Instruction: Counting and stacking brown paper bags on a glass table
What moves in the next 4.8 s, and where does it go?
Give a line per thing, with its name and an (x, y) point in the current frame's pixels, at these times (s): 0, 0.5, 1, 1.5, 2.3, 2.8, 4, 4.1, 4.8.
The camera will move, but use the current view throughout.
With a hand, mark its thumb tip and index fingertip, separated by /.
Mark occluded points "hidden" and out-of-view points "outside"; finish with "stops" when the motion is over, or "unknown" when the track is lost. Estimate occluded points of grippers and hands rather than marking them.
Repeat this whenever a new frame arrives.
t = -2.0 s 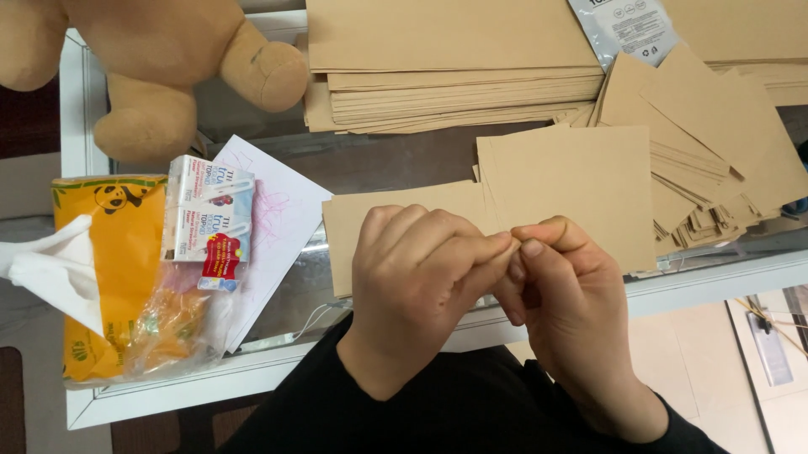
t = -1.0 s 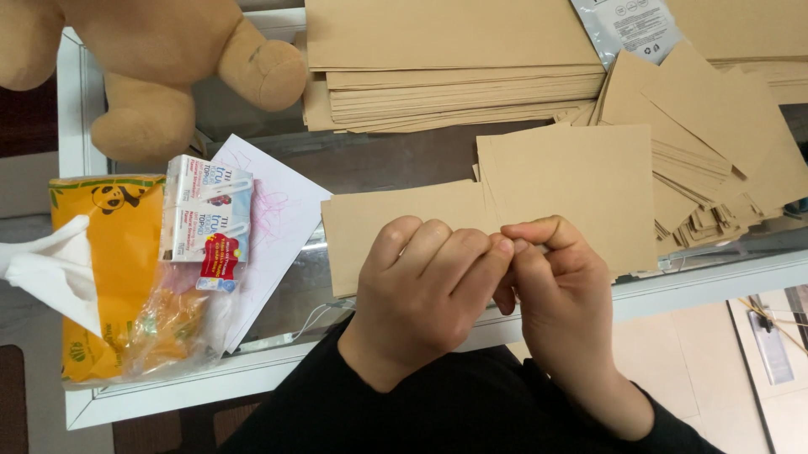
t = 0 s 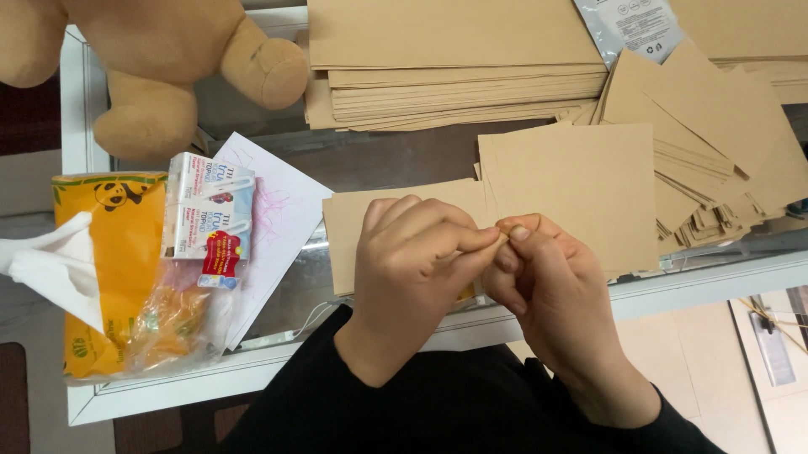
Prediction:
brown paper bag: (562, 206) (562, 206) (562, 206) (562, 206) (554, 187) (476, 210) (371, 220) (372, 221) (400, 231)
left hand: (494, 232)/(484, 250) (492, 244)/(486, 246) (462, 244)/(465, 239) (331, 249)/(342, 239) (331, 255)/(341, 243) (343, 258)/(352, 248) (320, 263)/(311, 252) (323, 265)/(314, 253) (357, 289)/(329, 256)
right hand: (515, 230)/(502, 245) (510, 234)/(490, 237) (565, 203)/(533, 221) (558, 227)/(618, 201) (594, 210)/(611, 206) (540, 235)/(541, 227) (516, 218)/(504, 199) (491, 241)/(484, 215) (444, 288)/(482, 207)

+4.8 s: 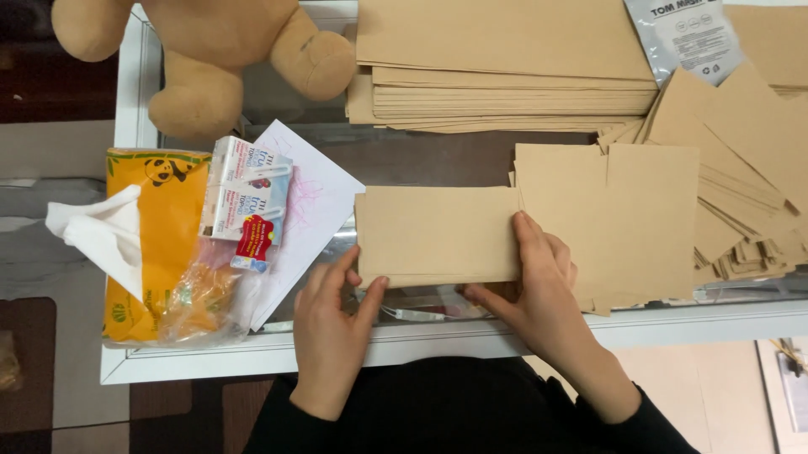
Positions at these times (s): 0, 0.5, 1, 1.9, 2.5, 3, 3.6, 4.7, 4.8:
brown paper bag: (438, 233) (431, 227) (434, 223) (474, 223) (474, 223) (474, 223) hidden hidden hidden
brown paper bag: (563, 224) (563, 224) (563, 224) (563, 224) (565, 224) (532, 222) (434, 236) stops
left hand: (381, 284)/(357, 249) (386, 293)/(352, 245) (389, 294)/(345, 245) (435, 309)/(414, 176) (362, 277)/(344, 249) (358, 266)/(357, 251) (357, 258)/(350, 232) (350, 263)/(348, 230) (351, 263)/(349, 231)
right hand: (467, 293)/(513, 215) (463, 294)/(525, 211) (472, 294)/(530, 209) (516, 274)/(567, 225) (619, 265)/(632, 267) (609, 243)/(602, 237) (483, 194)/(475, 192) (458, 204)/(456, 188) (458, 209)/(462, 176)

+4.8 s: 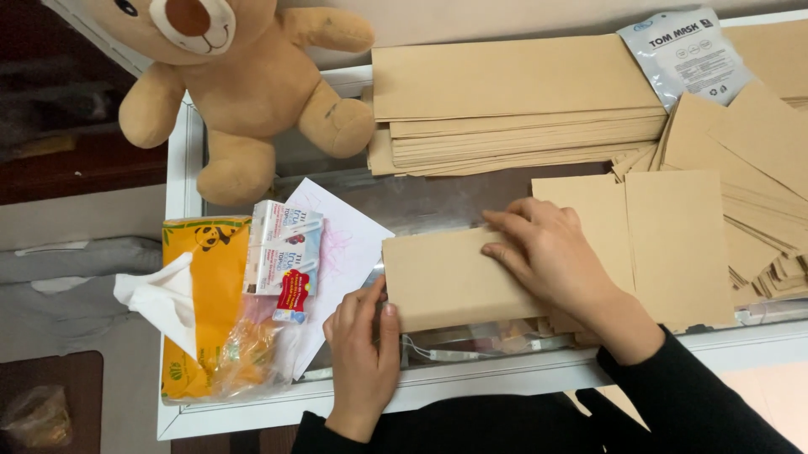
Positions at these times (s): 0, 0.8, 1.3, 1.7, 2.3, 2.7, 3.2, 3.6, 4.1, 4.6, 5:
few brown paper bags: (678, 248) (678, 248) (678, 248) (678, 248) (670, 253) (704, 215) (511, 252) (475, 218) (493, 205) (458, 254) (466, 247)
left hand: (388, 309)/(383, 277) (444, 326)/(384, 262) (549, 283)/(514, 210) (550, 283)/(513, 206) (405, 307)/(395, 277) (377, 306)/(374, 291) (343, 323)/(354, 297) (373, 310)/(378, 291) (403, 315)/(396, 288) (379, 304)/(382, 285) (388, 304)/(386, 295)
right hand: (486, 249)/(486, 215) (496, 336)/(564, 248) (494, 332)/(557, 259) (501, 328)/(558, 257) (716, 287)/(721, 300) (761, 296)/(742, 286) (611, 272)/(595, 257) (548, 223)/(546, 211) (566, 207)/(559, 202) (517, 230)/(510, 220) (540, 215)/(532, 210)

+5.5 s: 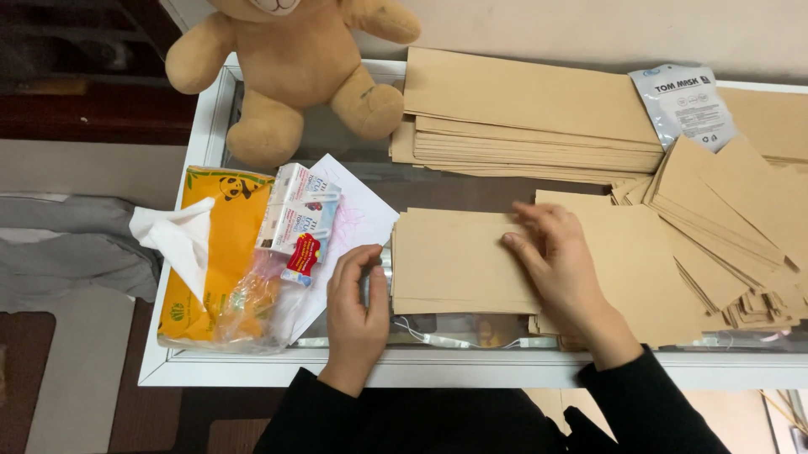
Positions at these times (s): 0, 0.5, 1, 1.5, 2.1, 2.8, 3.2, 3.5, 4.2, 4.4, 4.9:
few brown paper bags: (467, 261) (470, 253) (470, 258) (472, 258) (483, 255) (483, 255) (483, 255) hidden hidden hidden hidden
brown paper bag: hidden (578, 261) (578, 261) (578, 261) (578, 261) (582, 262) (617, 224) (498, 254) (503, 242) stops
left hand: (374, 270)/(382, 252) (439, 297)/(390, 243) (451, 341)/(460, 206) (447, 321)/(466, 209) (459, 326)/(445, 201) (405, 288)/(385, 250) (400, 283)/(387, 252) (395, 283)/(388, 247) (405, 285)/(396, 245) stops
right hand: (504, 237)/(514, 206) (531, 269)/(557, 237) (482, 328)/(500, 199) (487, 320)/(477, 209) (502, 319)/(565, 212) (616, 292)/(661, 268) (696, 237)/(707, 229) (529, 230)/(525, 225) (545, 243)/(550, 227) (571, 279)/(616, 252) (595, 289)/(616, 280)

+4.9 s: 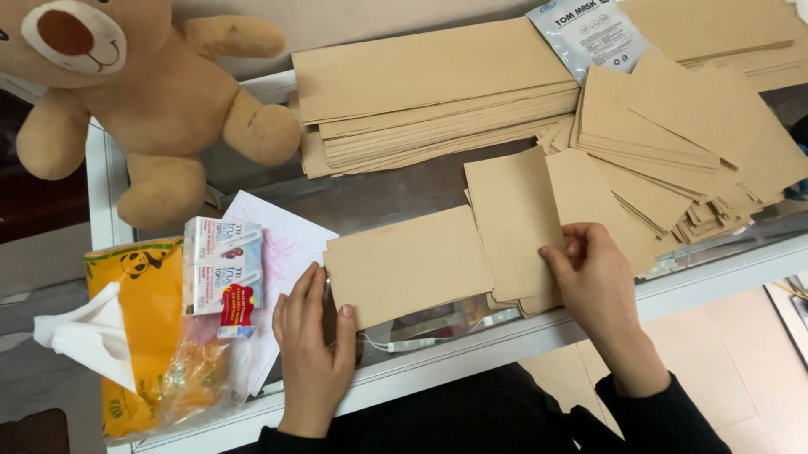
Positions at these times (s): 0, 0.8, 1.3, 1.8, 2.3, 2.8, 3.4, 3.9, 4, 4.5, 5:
brown paper bag: (518, 227) (447, 303) (410, 265) (403, 255) (433, 241) (433, 241) (433, 241) hidden hidden hidden hidden
brown paper bag: hidden (519, 221) (519, 221) (519, 221) (519, 221) (515, 221) (431, 297) (410, 264) stops
left hand: (346, 311)/(324, 272) (367, 297)/(368, 285) (353, 292)/(354, 300) (375, 316)/(321, 275) (377, 315)/(322, 272) (385, 300)/(352, 262) (366, 309)/(342, 277) (350, 310)/(334, 288) (350, 309)/(335, 288) (343, 301)/(327, 279) (332, 303)/(325, 280)
right hand: (547, 251)/(565, 235) (486, 268)/(481, 273) (483, 239)/(485, 238) (453, 278)/(490, 222) (512, 252)/(549, 221) (518, 261)/(557, 250) (477, 299)/(472, 291) (468, 243)/(482, 221) (467, 242)/(480, 218) (543, 234)/(586, 201) (627, 228)/(633, 223)

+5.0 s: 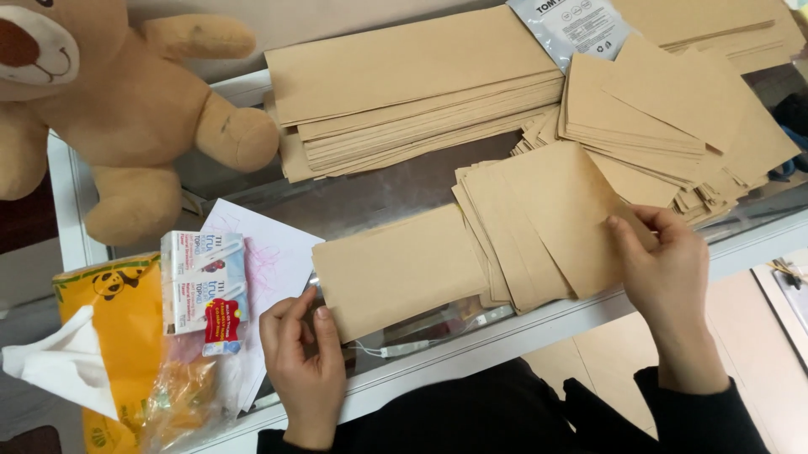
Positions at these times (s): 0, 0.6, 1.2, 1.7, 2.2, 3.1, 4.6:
brown paper bag: (581, 221) (438, 277) (400, 272) (401, 269) (398, 272) (401, 267) hidden
brown paper bag: hidden hidden (528, 224) (528, 224) (528, 224) (533, 223) (399, 277)
left hand: (320, 313)/(311, 289) (309, 310)/(316, 285) (317, 308)/(319, 281) (383, 335)/(326, 285) (401, 352)/(338, 250) (347, 307)/(299, 259) (331, 307)/(312, 276)
right hand: (617, 220)/(623, 215) (474, 255)/(477, 227) (419, 241)/(425, 185) (450, 317)/(468, 215) (446, 333)/(436, 207) (532, 241)/(583, 190) (409, 260)/(403, 228)

